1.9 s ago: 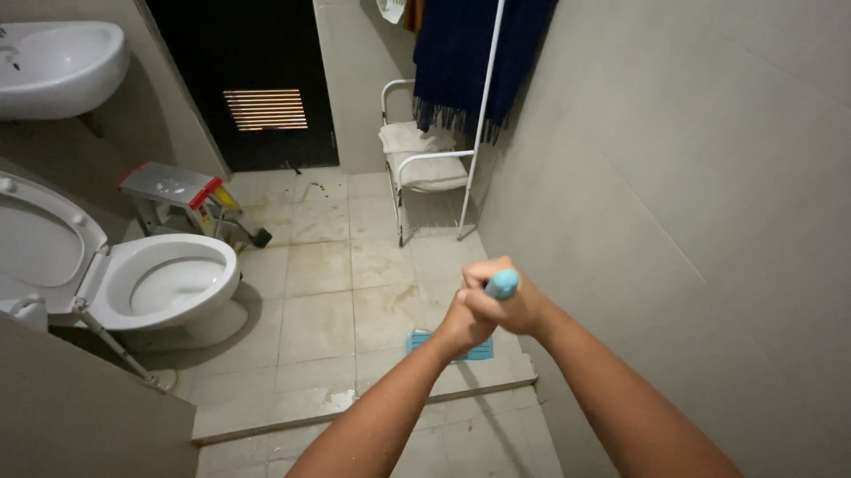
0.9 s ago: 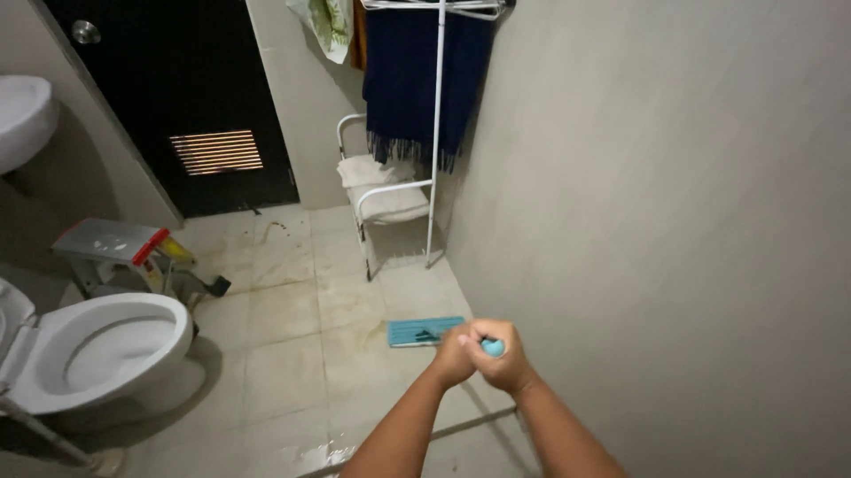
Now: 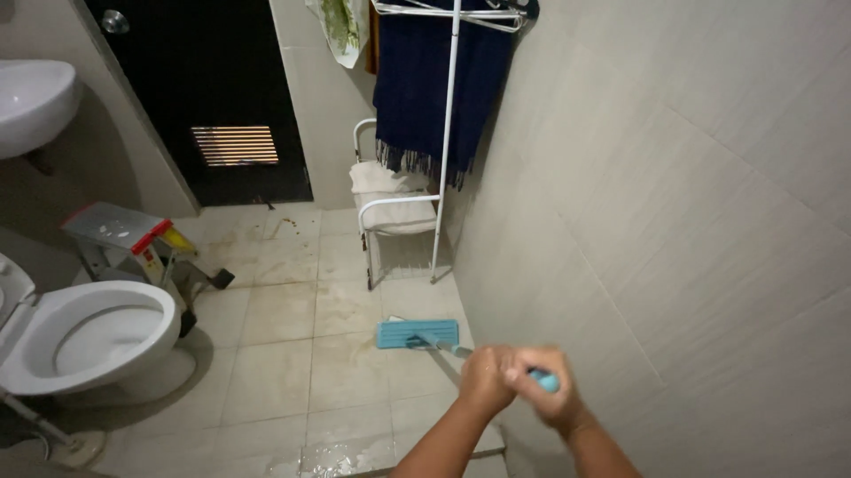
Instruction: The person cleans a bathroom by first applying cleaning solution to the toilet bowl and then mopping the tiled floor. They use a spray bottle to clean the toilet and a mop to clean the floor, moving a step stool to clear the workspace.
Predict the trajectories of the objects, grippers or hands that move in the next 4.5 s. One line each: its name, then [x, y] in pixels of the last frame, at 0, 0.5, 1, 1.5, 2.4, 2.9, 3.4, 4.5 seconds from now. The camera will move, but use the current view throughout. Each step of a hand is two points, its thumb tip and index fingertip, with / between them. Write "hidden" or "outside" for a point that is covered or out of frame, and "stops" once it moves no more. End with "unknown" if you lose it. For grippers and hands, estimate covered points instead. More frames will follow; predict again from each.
turquoise flat mop: [433, 341] [413, 361] [388, 336] [351, 374] [259, 440] [225, 436] [228, 476] [265, 304]
left hand: [520, 367]/[514, 368] [492, 358]/[487, 357] [447, 381]/[432, 392] [448, 354]/[447, 355] [388, 373]/[379, 379] [355, 345]/[350, 352] [361, 388]/[354, 386] [323, 348]/[325, 349]
right hand: [512, 371]/[530, 382] [479, 360]/[499, 373] [417, 415]/[434, 415] [426, 349]/[445, 362] [374, 367]/[363, 393] [313, 314]/[311, 345] [283, 373]/[288, 402] [304, 353]/[310, 362]

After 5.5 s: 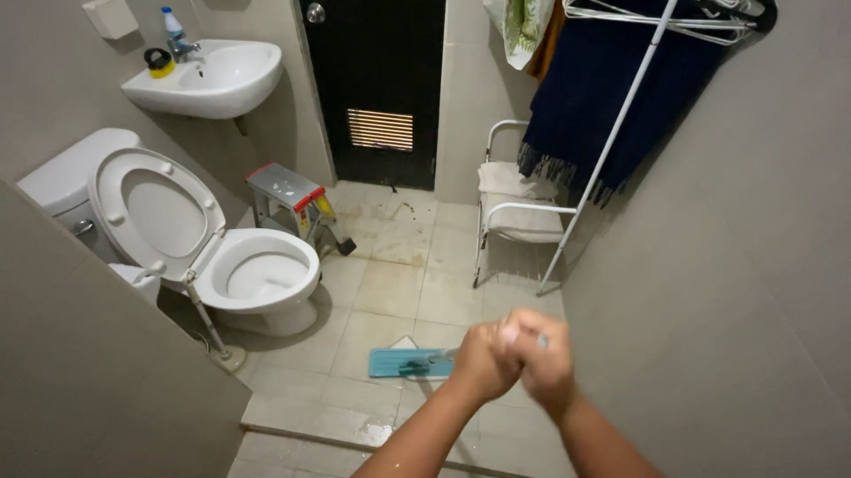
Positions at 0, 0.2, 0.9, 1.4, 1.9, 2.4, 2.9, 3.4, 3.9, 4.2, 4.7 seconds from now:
turquoise flat mop: [423, 362] [407, 332] [389, 329] [348, 387] [326, 377] [360, 357] [344, 278] [355, 262] [385, 254] [407, 235] [431, 221]
left hand: [524, 343]/[519, 341] [492, 369]/[496, 366] [458, 355]/[457, 350] [468, 369]/[459, 368] [434, 381]/[430, 383] [443, 384]/[440, 377] [393, 348]/[391, 345] [414, 307]/[414, 306] [427, 305]/[421, 297] [446, 301]/[436, 297] [490, 279]/[483, 274]
right hand: [509, 333]/[516, 353] [467, 368]/[478, 378] [438, 357]/[448, 370] [452, 360]/[463, 375] [406, 382]/[422, 403] [407, 383]/[422, 393] [356, 348]/[367, 349] [383, 291]/[394, 300] [390, 289]/[404, 291] [424, 297]/[433, 298] [478, 268]/[483, 265]

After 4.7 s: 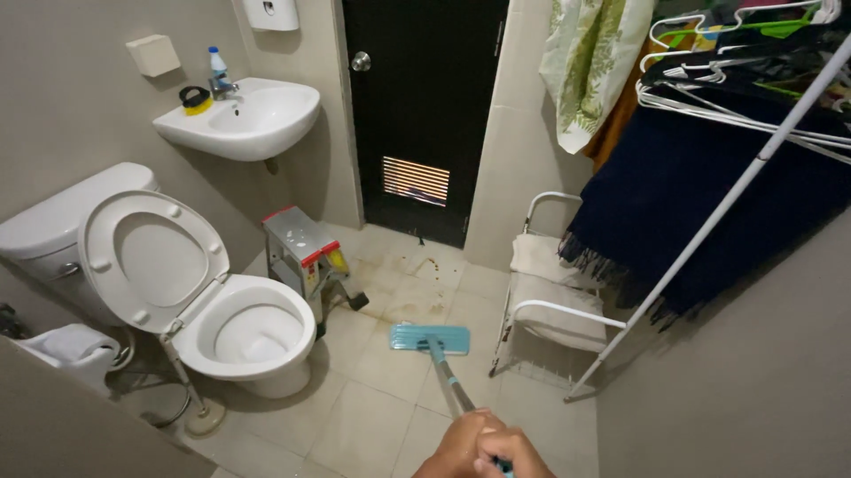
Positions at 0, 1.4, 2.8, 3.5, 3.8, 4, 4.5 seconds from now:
turquoise flat mop: [437, 353] [391, 334] [396, 299] [421, 246] [430, 239] [436, 238] [427, 229]
left hand: [502, 453]/[495, 440] [472, 398]/[473, 382] [444, 360]/[438, 358] [469, 300]/[465, 303] [481, 292]/[477, 293] [489, 295]/[484, 298] [479, 268]/[470, 264]
right hand: [481, 456]/[491, 450] [436, 386]/[455, 386] [393, 354]/[414, 363] [446, 314]/[466, 312] [466, 301]/[486, 298] [477, 303]/[500, 299] [465, 257]/[488, 252]

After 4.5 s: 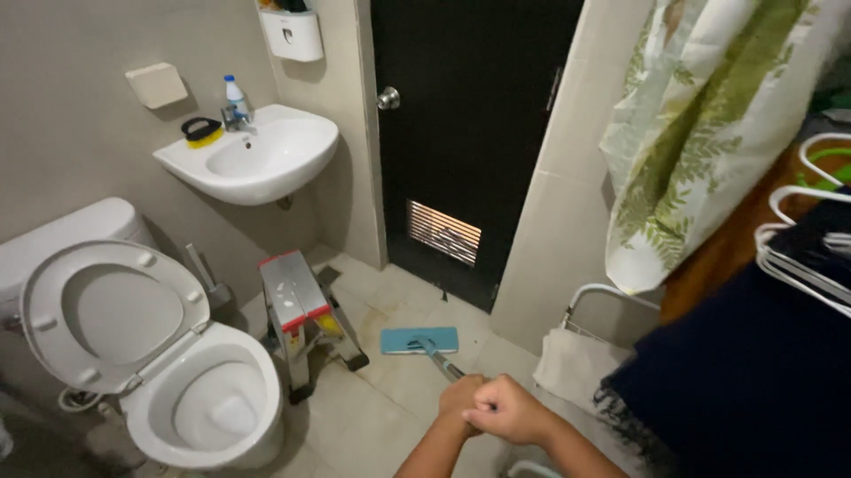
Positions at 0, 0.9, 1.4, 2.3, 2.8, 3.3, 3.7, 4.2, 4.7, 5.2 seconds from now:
turquoise flat mop: [428, 348] [435, 312] [454, 336] [466, 320] [472, 327] [430, 317] [430, 335] [390, 291] [390, 290] [454, 360]
left hand: [492, 411]/[483, 398] [461, 387]/[460, 376] [467, 386]/[470, 360] [479, 386]/[484, 383] [492, 378]/[489, 361] [475, 387]/[484, 390] [485, 376]/[481, 366] [448, 382]/[431, 338] [459, 390]/[446, 336] [531, 386]/[526, 363]
right hand: [466, 415]/[500, 414] [442, 389]/[465, 383] [472, 377]/[474, 355] [482, 417]/[476, 410] [492, 373]/[487, 364] [487, 420]/[483, 414] [497, 379]/[490, 375] [436, 374]/[432, 358] [461, 370]/[457, 357] [521, 389]/[517, 375]

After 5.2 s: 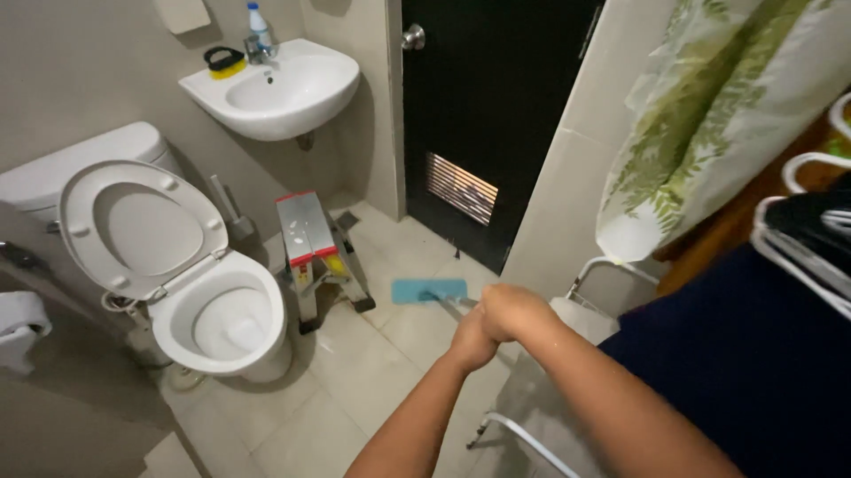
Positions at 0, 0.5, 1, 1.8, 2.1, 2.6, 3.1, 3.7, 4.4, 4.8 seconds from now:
turquoise flat mop: [436, 295] [446, 292] [429, 255] [491, 288] [458, 270] [456, 281] [454, 285] [426, 281] [432, 266] [431, 307]
left hand: [507, 327]/[506, 305] [491, 324]/[490, 311] [466, 332]/[472, 315] [464, 300]/[465, 290] [451, 321]/[452, 310] [470, 291]/[469, 273] [449, 331]/[445, 320] [470, 297]/[466, 284] [460, 335]/[460, 320] [469, 339]/[462, 332]
right hand: [494, 327]/[493, 314] [481, 330]/[482, 320] [474, 342]/[471, 334] [445, 294]/[446, 288] [444, 323]/[438, 315] [447, 283]/[456, 282] [433, 321]/[437, 314] [455, 280]/[463, 279] [443, 334]/[444, 326] [454, 331]/[459, 329]

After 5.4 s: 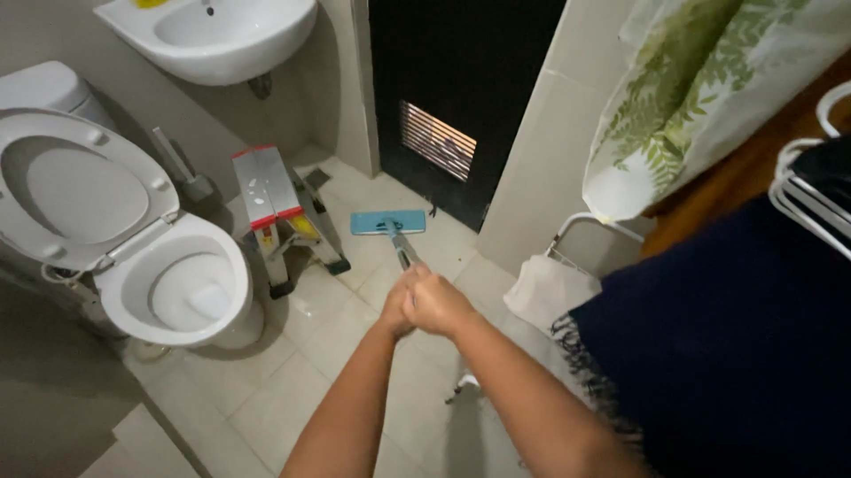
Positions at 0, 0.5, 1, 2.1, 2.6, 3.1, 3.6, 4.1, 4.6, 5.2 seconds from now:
turquoise flat mop: [395, 232] [382, 239] hidden [363, 194] [356, 157] [322, 122] [328, 90] [338, 57] [361, 39] [373, 43]
left hand: [435, 297]/[432, 276] [432, 293]/[424, 265] [416, 318]/[420, 288] [405, 270]/[400, 244] [403, 196]/[399, 178] [382, 131]/[381, 120] [343, 51]/[342, 37] outside outside outside
right hand: [406, 295]/[407, 283] [401, 288]/[405, 283] [393, 302]/[405, 297] [382, 257]/[375, 248] [384, 180]/[390, 178] [360, 110]/[366, 110] [319, 15]/[328, 17] outside outside outside

